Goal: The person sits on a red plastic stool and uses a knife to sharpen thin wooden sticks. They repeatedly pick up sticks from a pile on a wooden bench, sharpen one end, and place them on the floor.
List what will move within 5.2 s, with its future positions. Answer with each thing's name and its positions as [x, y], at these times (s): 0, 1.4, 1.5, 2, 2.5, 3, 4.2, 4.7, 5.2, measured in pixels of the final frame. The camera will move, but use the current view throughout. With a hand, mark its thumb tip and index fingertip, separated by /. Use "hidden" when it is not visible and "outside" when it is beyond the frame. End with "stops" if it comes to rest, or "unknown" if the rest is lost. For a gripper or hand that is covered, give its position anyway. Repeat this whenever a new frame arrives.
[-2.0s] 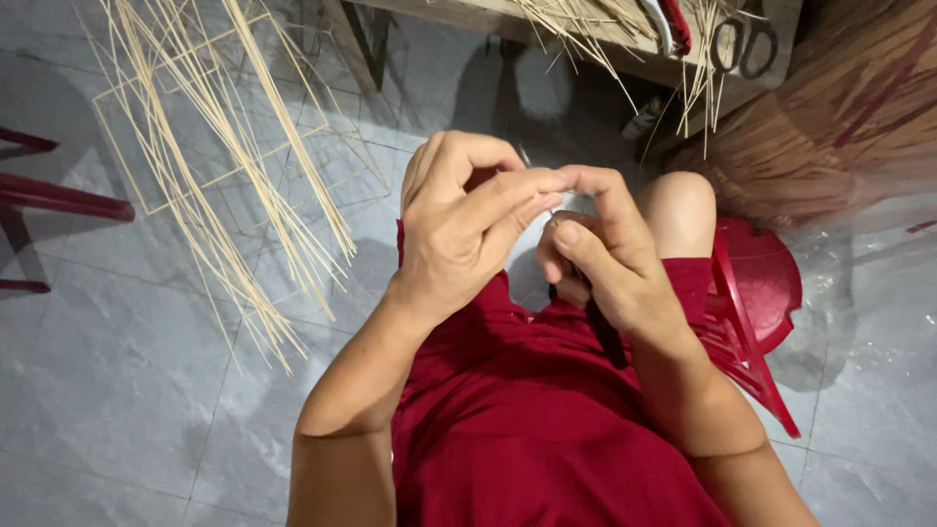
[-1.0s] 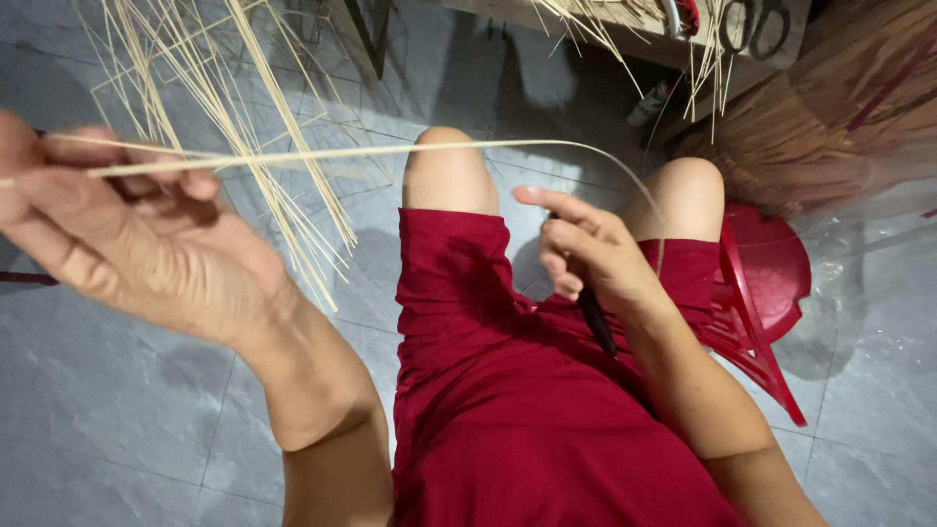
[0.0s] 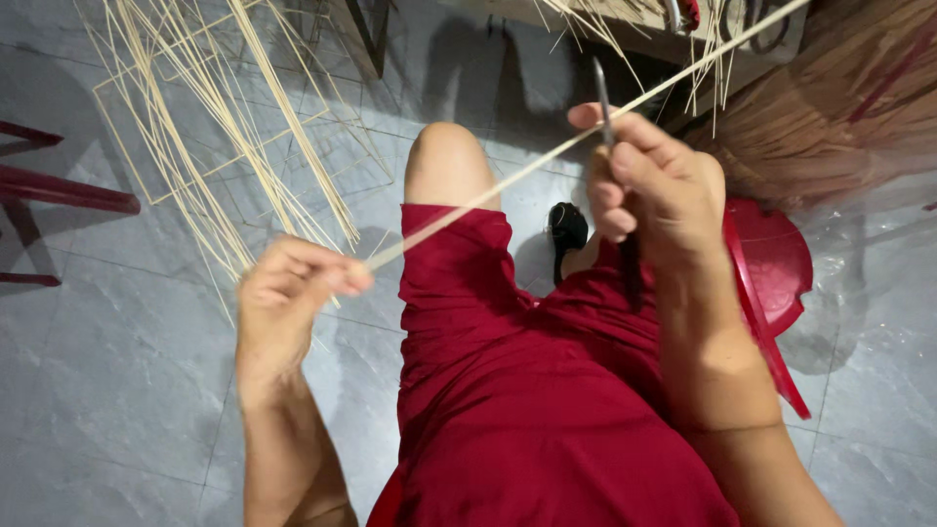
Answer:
black-handled knife: [618, 187] [591, 241] [598, 246] [600, 261] [684, 219] [708, 224] [700, 210] [578, 267] [662, 218]
thin bamboo stick: [556, 151] [609, 179] [620, 178] [561, 215] [594, 216] [623, 204] [606, 205] [608, 189] [603, 221]
left hand: [339, 263]/[340, 254] [538, 268]/[549, 248] [541, 264]/[549, 244] [524, 259]/[537, 241] [508, 299]/[515, 295] [497, 317]/[510, 302] [519, 281]/[534, 286] [534, 268]/[544, 266] [513, 298]/[529, 291]
right hand: [610, 150]/[576, 116] [591, 240]/[576, 189] [586, 239]/[570, 195] [574, 221]/[554, 203] [681, 164]/[661, 135] [712, 152]/[679, 132] [706, 158]/[684, 115] [561, 257]/[545, 242] [646, 179]/[633, 181]

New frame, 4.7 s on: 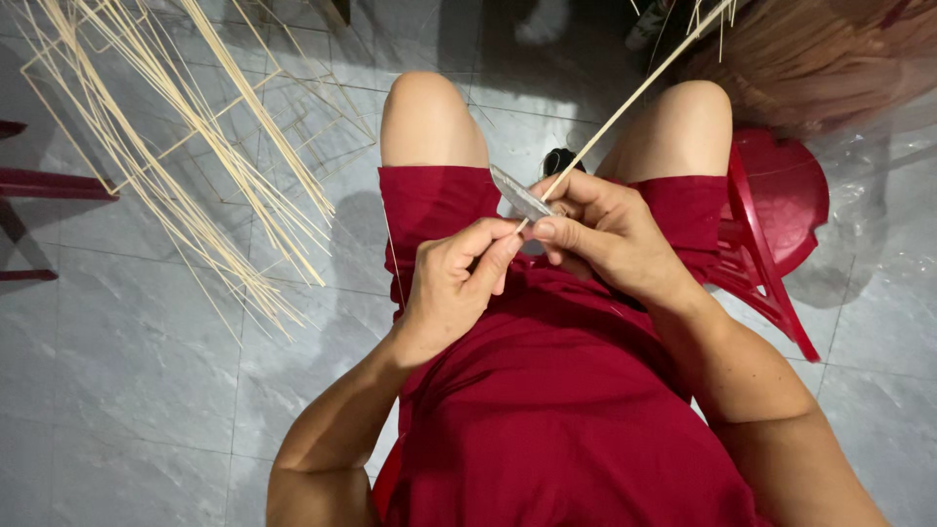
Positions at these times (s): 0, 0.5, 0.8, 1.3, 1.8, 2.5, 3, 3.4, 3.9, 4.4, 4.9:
black-handled knife: [564, 234] [655, 174] [583, 219] [583, 209] [676, 157] [562, 249] [559, 261] [574, 249] [579, 233] [578, 230] [623, 186]
thin bamboo stick: [593, 143] [588, 181] [574, 148] [540, 172] [562, 170] [593, 145] [594, 138] [569, 135] [577, 136] [566, 147] [590, 177]
left hand: [516, 238]/[527, 235] [495, 272]/[512, 264] [508, 242]/[524, 235] [506, 228]/[529, 225] [489, 245]/[515, 244] [515, 246]/[530, 236] [513, 266]/[519, 281] [521, 280]/[520, 290] [526, 275]/[525, 290] [512, 270]/[518, 274] [528, 311]/[521, 327]
right hand: [544, 225]/[527, 209] [635, 129]/[622, 132] [573, 200]/[555, 168] [570, 177]/[544, 139] [671, 115]/[643, 66] [540, 249]/[520, 217] [540, 259]/[527, 242] [553, 253]/[539, 230] [562, 245]/[545, 197] [558, 238]/[544, 196] [599, 169]/[589, 138]

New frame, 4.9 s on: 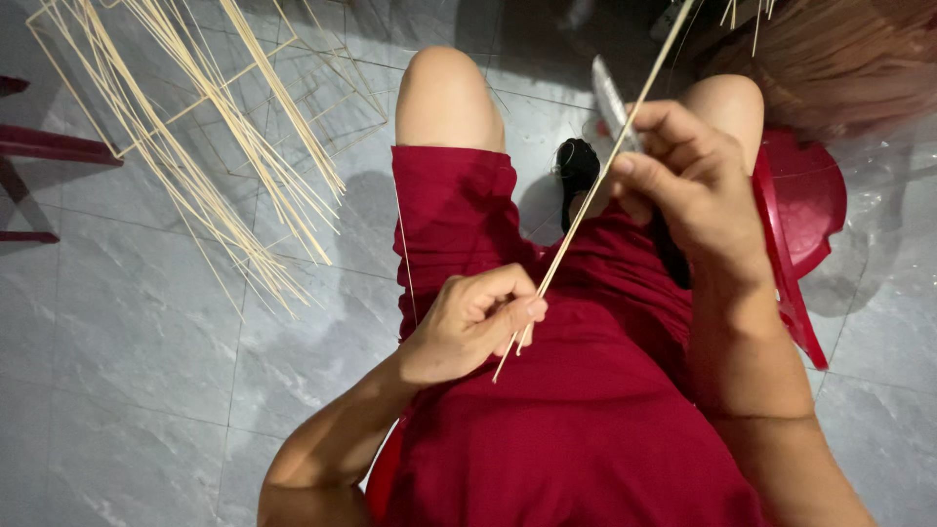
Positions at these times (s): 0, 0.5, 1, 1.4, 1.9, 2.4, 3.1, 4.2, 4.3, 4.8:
black-handled knife: [641, 176] [629, 212] [610, 219] [635, 217] [586, 238] [587, 235] [574, 250] [620, 195] [620, 194] [672, 148]
thin bamboo stick: [608, 165] [544, 139] [599, 134] [615, 132] [619, 107] [623, 123] [624, 126] [585, 177] [585, 175] [600, 163]
thin bent bamboo sliver: hidden hidden hidden hidden hidden hidden hidden [595, 246] [593, 245] [632, 244]
left hand: [537, 303]/[529, 319] [507, 262]/[513, 259] [494, 233]/[510, 237] [499, 211]/[520, 196] [543, 222]/[548, 206] [534, 244]/[529, 241] [534, 246]/[527, 249] [513, 265]/[517, 259] [507, 269]/[511, 263] [490, 285]/[496, 279]
right hand: [617, 157]/[609, 125] [611, 175]/[587, 127] [602, 201]/[565, 149] [628, 197]/[595, 143] [568, 230]/[542, 187] [571, 236]/[550, 199] [555, 249]/[544, 229] [606, 182]/[594, 163] [609, 180]/[595, 160] [658, 122]/[651, 107]

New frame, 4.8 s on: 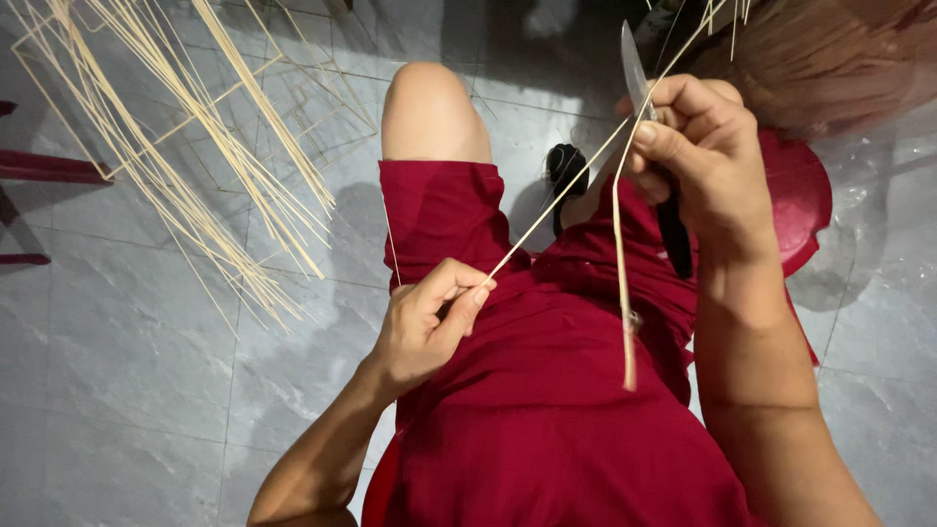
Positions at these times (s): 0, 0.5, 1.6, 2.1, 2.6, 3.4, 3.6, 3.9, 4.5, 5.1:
black-handled knife: [654, 154] [672, 126] [745, 61] [690, 65] [774, 61] [577, 216] [580, 201] [591, 195] [600, 143] [575, 221]
thin bamboo stick: [586, 170] [571, 165] [537, 153] [575, 169] [510, 157] [450, 130] [421, 130] [411, 132] [537, 165] [534, 150]
thin bent bamboo sliver: [619, 249] [624, 257] [612, 256] [585, 254] [497, 225] [521, 143] [530, 112] [555, 136] hidden hidden
left hand: [481, 293]/[487, 287] [468, 281]/[476, 277] [434, 302]/[446, 287] [586, 205]/[607, 195] [498, 229]/[516, 241] [457, 125]/[472, 111] [422, 123]/[438, 108] [410, 115]/[424, 109] [528, 185]/[535, 178] [492, 211]/[510, 200]
right hand: [641, 129]/[633, 114] [654, 90]/[645, 78] [734, 8]/[731, 4] [670, 0]/outside outside [523, 188]/[522, 201] [545, 186]/[542, 203] [562, 183]/[554, 194] [559, 118]/[554, 124] [549, 188]/[516, 154]

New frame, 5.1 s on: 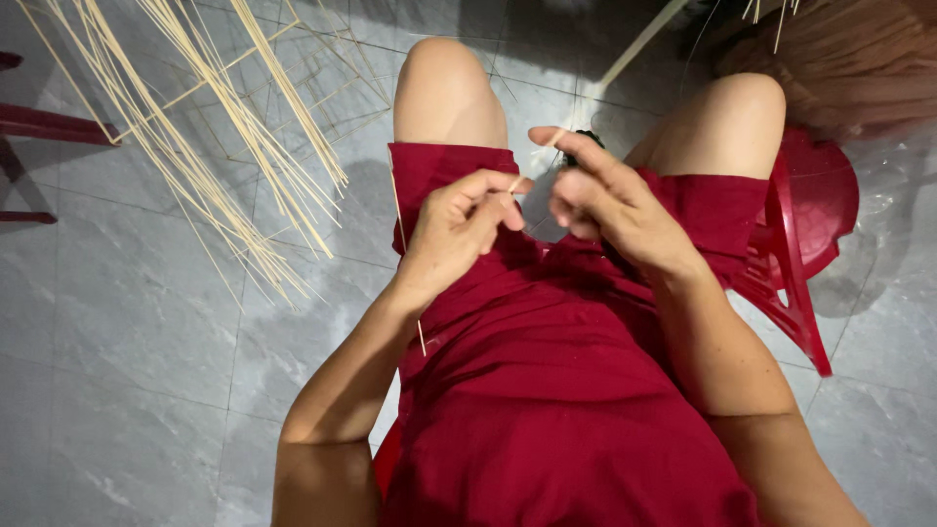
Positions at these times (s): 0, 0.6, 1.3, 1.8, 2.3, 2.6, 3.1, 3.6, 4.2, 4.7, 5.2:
black-handled knife: [597, 212] [566, 219] [603, 180] [637, 149] [621, 173] [628, 161] [676, 129] [605, 174] [659, 123] [707, 98] [772, 88]
thin bamboo stick: [559, 135] [594, 128] [589, 131] [594, 132] [604, 123] [595, 126] [592, 143] [573, 130] [569, 149] [574, 149] [497, 170]
left hand: [510, 197]/[530, 186] [519, 201]/[527, 207] [501, 228]/[514, 230] [476, 242]/[490, 244] [493, 231]/[507, 244] [478, 245]/[493, 258] [465, 267]/[480, 278] [516, 202]/[534, 209] [489, 229]/[506, 246] [472, 247]/[490, 264] [418, 252]/[440, 264]
right hand: [574, 176]/[540, 139] [545, 207]/[530, 182] [585, 160]/[577, 142] [631, 120]/[625, 102] [601, 147]/[596, 135] [610, 133]/[605, 121] [657, 90]/[654, 83] [577, 147]/[576, 139] [639, 87]/[635, 84] [697, 42]/[701, 40] [779, 1]/[779, 15]

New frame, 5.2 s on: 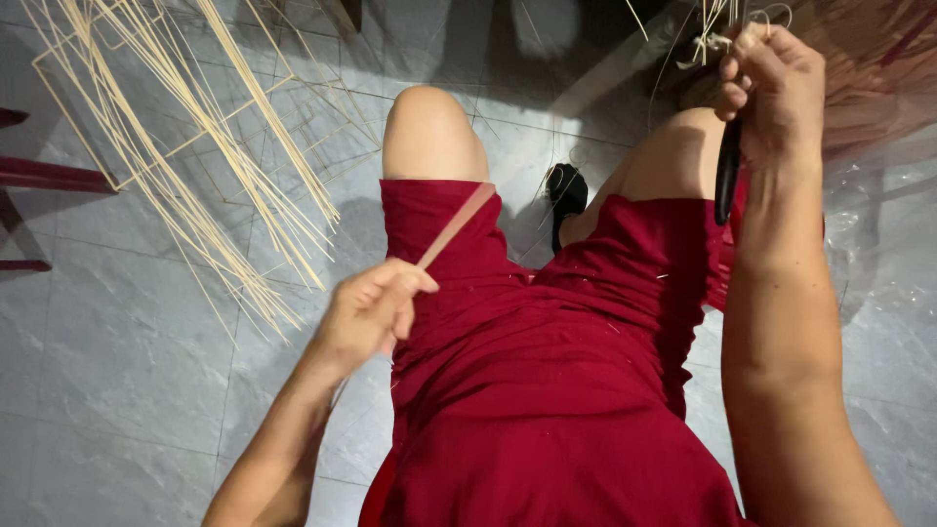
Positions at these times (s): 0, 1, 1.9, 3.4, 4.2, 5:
black-handled knife: [733, 114] [565, 197] [573, 198] [588, 179] [566, 203] [575, 187]
thin bamboo stick: [483, 195] [361, 127] [469, 179] [542, 176] [533, 189] [516, 211]
left hand: [410, 273]/[432, 285] [362, 130]/[367, 119] [477, 236]/[494, 229] [480, 252]/[489, 231] [487, 244]/[498, 245] [486, 252]/[491, 251]
right hand: [733, 38]/[734, 50] [552, 178]/[535, 122] [553, 163]/[530, 132] [571, 153]/[563, 141] [547, 184]/[542, 179] [552, 167]/[547, 152]

